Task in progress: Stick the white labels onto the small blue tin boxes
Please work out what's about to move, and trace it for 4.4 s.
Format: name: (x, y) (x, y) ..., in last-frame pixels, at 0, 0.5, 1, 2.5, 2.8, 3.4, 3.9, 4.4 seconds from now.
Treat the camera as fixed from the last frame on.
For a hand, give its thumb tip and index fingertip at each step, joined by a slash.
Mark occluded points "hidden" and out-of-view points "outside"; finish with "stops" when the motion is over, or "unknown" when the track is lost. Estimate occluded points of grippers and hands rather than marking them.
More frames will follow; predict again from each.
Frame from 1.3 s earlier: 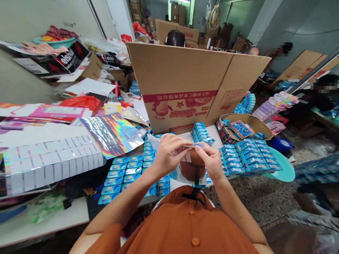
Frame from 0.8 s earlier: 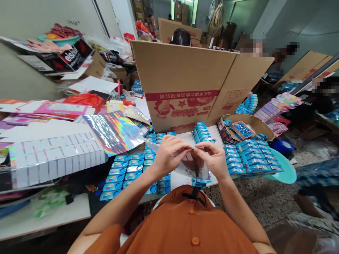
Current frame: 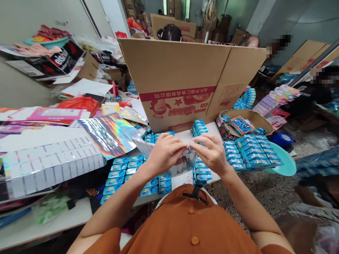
holographic label sheet: (172, 162) (173, 163) (173, 164) (180, 153) stops
small label sticker: (189, 147) (191, 146) (194, 141) (203, 122) (201, 124) (200, 125) stops
left hand: (186, 149)/(187, 149) (189, 147)/(190, 148) (191, 140)/(192, 141) (204, 119)/(202, 120) (202, 121)/(200, 121) (201, 122)/(198, 121) stops
right hand: (196, 148)/(189, 144) (199, 150)/(191, 146) (200, 146)/(195, 144) (208, 120)/(208, 121) (206, 122)/(206, 123) (204, 124)/(204, 124) stops

